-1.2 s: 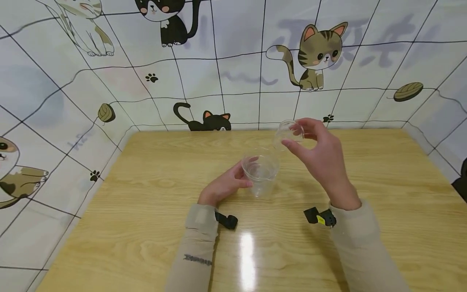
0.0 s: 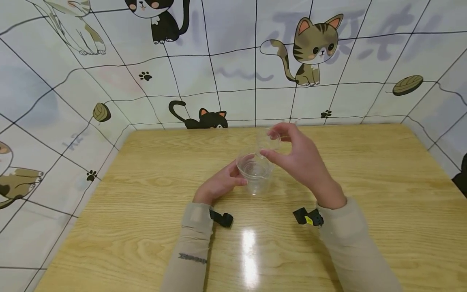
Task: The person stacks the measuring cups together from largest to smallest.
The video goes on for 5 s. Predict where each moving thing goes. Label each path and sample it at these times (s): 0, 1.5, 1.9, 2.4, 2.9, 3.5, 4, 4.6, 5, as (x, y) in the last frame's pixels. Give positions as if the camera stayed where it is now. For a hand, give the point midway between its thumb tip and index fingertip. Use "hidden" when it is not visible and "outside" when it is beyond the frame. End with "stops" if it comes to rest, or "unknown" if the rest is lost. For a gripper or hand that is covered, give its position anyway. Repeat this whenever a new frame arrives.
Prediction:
small clear plastic measuring cup: (269, 144) (261, 154) (261, 158) stops
right hand: (270, 141) (264, 152) (261, 156) stops

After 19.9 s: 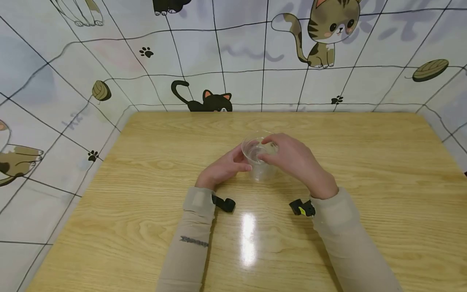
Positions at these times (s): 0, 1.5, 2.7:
right hand: (263, 150) (267, 150) (271, 145)

